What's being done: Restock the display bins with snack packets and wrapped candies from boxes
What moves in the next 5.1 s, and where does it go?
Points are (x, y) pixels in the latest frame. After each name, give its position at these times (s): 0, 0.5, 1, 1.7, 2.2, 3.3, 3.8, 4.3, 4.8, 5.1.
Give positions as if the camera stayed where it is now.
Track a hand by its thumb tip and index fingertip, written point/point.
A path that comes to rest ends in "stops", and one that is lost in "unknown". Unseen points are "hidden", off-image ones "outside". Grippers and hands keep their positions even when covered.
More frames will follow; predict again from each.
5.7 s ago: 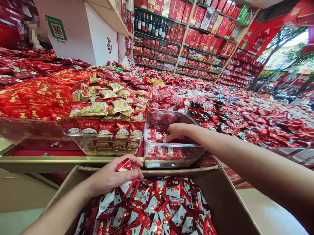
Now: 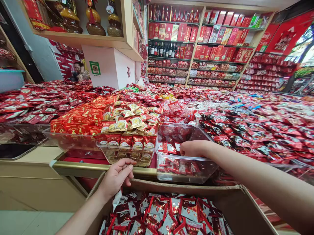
red and white candy packet: (117, 198) (116, 203) (117, 202) (121, 200) (167, 220) (171, 203) (171, 215) (164, 130) hidden hidden
left hand: (133, 165)/(135, 163) (133, 168)/(135, 166) (133, 169)/(135, 166) (134, 166)/(135, 165) (158, 182)/(167, 185) (174, 211)/(163, 180) (168, 201)/(164, 181) (117, 177)/(117, 173) stops
right hand: (183, 162)/(184, 161) (181, 158)/(182, 158) (181, 159)/(181, 157) (178, 142)/(178, 143) (168, 226)/(167, 210) (185, 197)/(185, 202) (184, 229)/(172, 222) (171, 135)/(171, 134) (168, 148)/(164, 145) (169, 141)/(164, 142)

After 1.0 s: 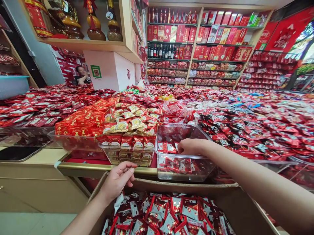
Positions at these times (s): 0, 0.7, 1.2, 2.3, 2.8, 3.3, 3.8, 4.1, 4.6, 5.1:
red and white candy packet: (119, 200) (123, 199) (166, 217) (171, 201) (170, 212) (164, 131) hidden hidden hidden hidden
left hand: (134, 169)/(136, 167) (135, 166)/(136, 166) (158, 181)/(167, 184) (173, 208)/(163, 179) (167, 198)/(164, 180) (119, 178)/(119, 173) (120, 178)/(120, 175) stops
right hand: (180, 159)/(181, 157) (177, 142)/(177, 144) (168, 221)/(167, 208) (184, 195)/(185, 200) (183, 225)/(171, 218) (170, 136)/(170, 135) (168, 148)/(164, 146) (169, 141)/(165, 143) (178, 157)/(179, 155) (175, 166)/(177, 164)

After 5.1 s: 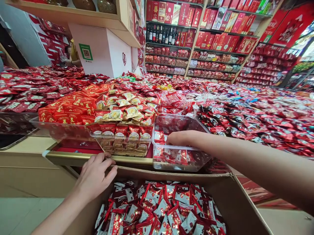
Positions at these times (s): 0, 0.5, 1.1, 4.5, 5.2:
right hand: (171, 156)/(172, 155) (169, 158)/(169, 156) (169, 152)/(168, 155) (183, 123)/(186, 123) (181, 145)/(181, 140)

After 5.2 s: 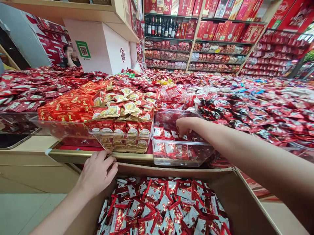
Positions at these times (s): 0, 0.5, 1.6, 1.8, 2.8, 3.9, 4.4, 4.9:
red and white candy packet: hidden hidden hidden (161, 210) (165, 193) (181, 127) (167, 128) hidden
left hand: (116, 164)/(115, 162) (115, 164)/(115, 161) (149, 214)/(154, 208) (154, 196)/(159, 201) (162, 205)/(163, 179) (155, 190)/(157, 190) (152, 201)/(155, 196) (152, 207)/(155, 202)
right hand: (182, 141)/(182, 136) (183, 141)/(182, 136) outside (162, 201)/(163, 204) (169, 180)/(169, 184) (194, 142)/(194, 142) (171, 129)/(169, 129) (169, 137)/(170, 138)

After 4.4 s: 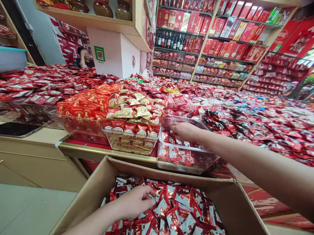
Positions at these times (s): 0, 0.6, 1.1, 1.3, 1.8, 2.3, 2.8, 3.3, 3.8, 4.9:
left hand: (153, 202)/(156, 198) (153, 208)/(155, 204) (145, 206)/(148, 203) (143, 213)/(149, 206) (146, 225)/(152, 201) (165, 215)/(167, 197) (170, 207)/(171, 209) (169, 206)/(170, 195) (168, 204)/(167, 199) (166, 203)/(162, 205)
right hand: (176, 134)/(174, 134) (173, 141)/(174, 142) (177, 132)/(176, 133) (181, 129)/(179, 130) outside/(172, 213) (175, 200)/(178, 200) (172, 202)/(174, 203) (175, 191)/(170, 192) (171, 205)/(172, 200) (171, 223)/(167, 213)

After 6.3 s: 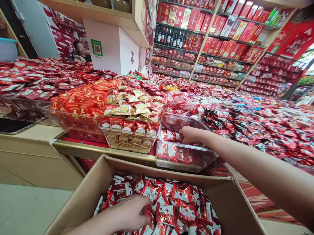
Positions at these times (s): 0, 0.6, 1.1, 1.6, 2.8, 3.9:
left hand: (149, 220)/(151, 209) (142, 219)/(146, 211) (148, 211)/(151, 206) (165, 192)/(164, 186) (162, 190)/(164, 186) (165, 198)/(162, 186)
right hand: (184, 144)/(182, 140) (182, 151)/(181, 152) (174, 219)/(168, 206) (169, 201)/(167, 196) (176, 188)/(169, 192) (172, 196)/(172, 187)

